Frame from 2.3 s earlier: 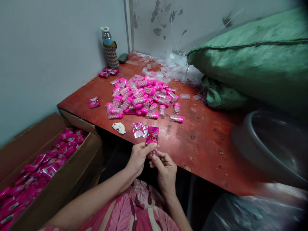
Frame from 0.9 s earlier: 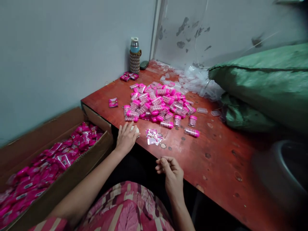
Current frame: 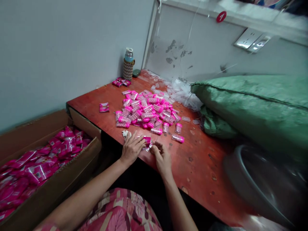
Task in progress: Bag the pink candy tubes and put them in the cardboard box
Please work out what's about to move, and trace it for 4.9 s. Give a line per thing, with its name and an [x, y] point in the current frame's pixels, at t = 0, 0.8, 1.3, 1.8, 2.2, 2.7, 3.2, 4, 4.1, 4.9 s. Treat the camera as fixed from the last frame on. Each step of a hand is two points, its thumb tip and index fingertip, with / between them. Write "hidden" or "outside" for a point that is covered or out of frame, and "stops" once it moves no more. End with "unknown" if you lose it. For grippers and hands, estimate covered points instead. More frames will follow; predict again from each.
pink printed pouch: [146, 142] [148, 141] [146, 145] [142, 143] [138, 140] [143, 141] [148, 143] [144, 143] [147, 148] hidden
pink-capped candy tube: [178, 139] [178, 139] [177, 139] [176, 140] [151, 152] [147, 152] [150, 156] [147, 155] [148, 154] hidden
left hand: [144, 145]/[147, 139] [146, 142]/[148, 139] [148, 145]/[146, 149] [142, 140]/[143, 141] [136, 137]/[136, 138] [143, 139]/[144, 143] [152, 147]/[152, 151] [149, 149]/[149, 151] [150, 154]/[150, 157] [144, 144]/[146, 140]
right hand: [154, 146]/[154, 143] [151, 139]/[153, 135] [173, 131]/[178, 134] [176, 140]/[178, 140] [151, 156]/[150, 156] [147, 156]/[146, 157] [150, 157]/[149, 159] [150, 160]/[151, 154] [150, 158]/[151, 154] [152, 155]/[151, 158]

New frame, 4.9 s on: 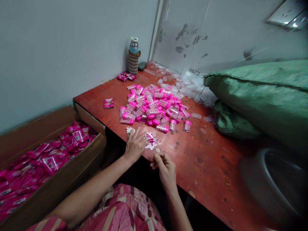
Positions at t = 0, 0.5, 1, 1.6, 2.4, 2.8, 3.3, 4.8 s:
pink printed pouch: hidden [153, 140] [141, 139] [137, 138] [143, 139] [146, 138] [151, 138] [157, 146]
pink-capped candy tube: [163, 128] [163, 128] [163, 128] [160, 136] [167, 144] [155, 153] [154, 153] [157, 156]
left hand: [149, 142]/[151, 138] [150, 145]/[150, 134] [139, 141]/[141, 142] [136, 138]/[137, 138] [142, 137]/[142, 137] [146, 137]/[146, 138] [153, 141]/[152, 141] [159, 154]/[157, 163]
right hand: [156, 155]/[155, 158] [156, 142]/[158, 136] [146, 140]/[148, 137] [163, 136]/[158, 133] [168, 148]/[167, 153] [156, 159]/[152, 161] [156, 157]/[152, 158] [160, 158]/[154, 162]

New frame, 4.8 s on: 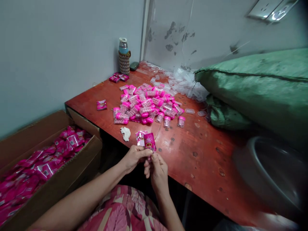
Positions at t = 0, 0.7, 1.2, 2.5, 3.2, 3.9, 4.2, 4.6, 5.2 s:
pink printed pouch: [150, 142] [98, 132] hidden hidden hidden hidden hidden hidden hidden
pink-capped candy tube: [151, 153] [103, 135] hidden hidden hidden hidden hidden hidden hidden
pink printed pouch: hidden hidden hidden [134, 137] [130, 137] [129, 139] [134, 138] [134, 138] [141, 136]
pink-capped candy tube: [167, 122] [167, 122] [167, 122] [167, 122] [167, 122] [166, 121] [154, 139] [143, 148] [146, 148]
left hand: [152, 151]/[150, 159] [100, 138]/[114, 135] [144, 142]/[147, 137] [133, 138]/[135, 140] [130, 137]/[131, 139] [129, 134]/[129, 135] [129, 132]/[130, 134] [135, 135]/[135, 136] [144, 141]/[143, 147]
right hand: [153, 154]/[148, 158] [149, 152]/[147, 153] [153, 151]/[150, 156] [140, 137]/[144, 133] [144, 135]/[145, 131] [163, 121]/[169, 123] [154, 140]/[152, 145] [141, 151]/[140, 153] [142, 151]/[142, 152]

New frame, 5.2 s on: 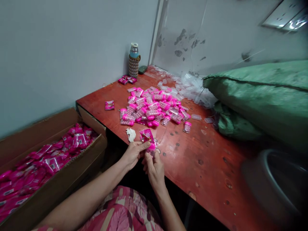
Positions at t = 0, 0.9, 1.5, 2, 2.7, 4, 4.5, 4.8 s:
pink printed pouch: [147, 138] [148, 142] [144, 142] [142, 146] hidden hidden hidden hidden
pink-capped candy tube: [151, 151] [149, 152] [146, 154] [144, 154] hidden hidden hidden hidden
pink-capped candy tube: [187, 127] [187, 127] [187, 127] [187, 127] [187, 127] [186, 131] [155, 156] [154, 155]
left hand: [150, 143]/[149, 149] [149, 147]/[148, 155] [146, 147]/[145, 153] [145, 152]/[146, 156] [147, 144]/[149, 139] [147, 139]/[145, 144] [148, 139]/[149, 141] [150, 141]/[151, 145]
right hand: [147, 154]/[147, 155] [146, 156]/[144, 159] [148, 158]/[145, 155] [146, 156]/[149, 155] [158, 154]/[155, 158] [183, 132]/[183, 136] [155, 159]/[152, 162] [154, 158]/[150, 159]

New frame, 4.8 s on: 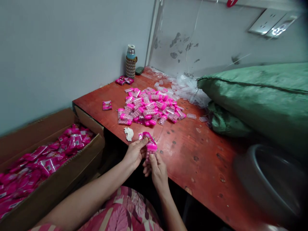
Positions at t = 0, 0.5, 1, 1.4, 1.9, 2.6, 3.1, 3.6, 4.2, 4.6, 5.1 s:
pink printed pouch: [147, 139] [150, 139] [147, 142] [90, 132] hidden hidden hidden hidden hidden hidden hidden
pink-capped candy tube: [151, 152] [151, 151] [149, 153] [96, 129] hidden hidden hidden hidden hidden hidden hidden
pink printed pouch: hidden hidden hidden hidden hidden [143, 141] [133, 138] [139, 137] [145, 136] [147, 139] [135, 139]
pink-capped candy tube: hidden hidden hidden hidden hidden hidden hidden [145, 151] [147, 149] [147, 150] [139, 146]
left hand: [148, 138]/[149, 143] [153, 146]/[152, 152] [150, 149]/[150, 153] [95, 137]/[111, 133] [149, 145]/[151, 140] [143, 140]/[144, 144] [133, 136]/[133, 139] [139, 135]/[138, 136] [148, 143]/[148, 143] [148, 145]/[148, 150] [136, 145]/[138, 148]
right hand: [151, 155]/[147, 157] [150, 155]/[147, 157] [151, 157]/[152, 153] [151, 151]/[151, 153] [159, 149]/[157, 151] [152, 136]/[150, 134] [153, 121]/[152, 118] [146, 151]/[145, 150] [148, 151]/[147, 151] [150, 149]/[148, 151] [145, 149]/[147, 147]

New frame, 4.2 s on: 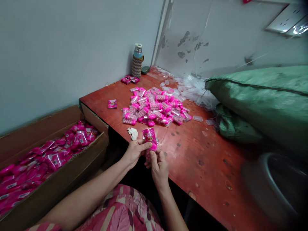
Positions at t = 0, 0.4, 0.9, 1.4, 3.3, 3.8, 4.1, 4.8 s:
pink printed pouch: [150, 137] [152, 140] [140, 139] hidden hidden hidden hidden hidden
pink-capped candy tube: [152, 151] [151, 152] [143, 147] hidden hidden hidden hidden hidden
pink printed pouch: hidden hidden hidden hidden [147, 141] [142, 142] [140, 139] [138, 137]
left hand: [152, 144]/[153, 144] [153, 147]/[152, 152] [141, 146]/[143, 148] [149, 143]/[149, 137] unknown
right hand: [152, 152]/[151, 152] [155, 151]/[153, 152] [149, 151]/[152, 148] [157, 150]/[156, 151] [151, 139]/[153, 135] [163, 123]/[164, 118] [175, 133]/[170, 127] [166, 140]/[168, 142]

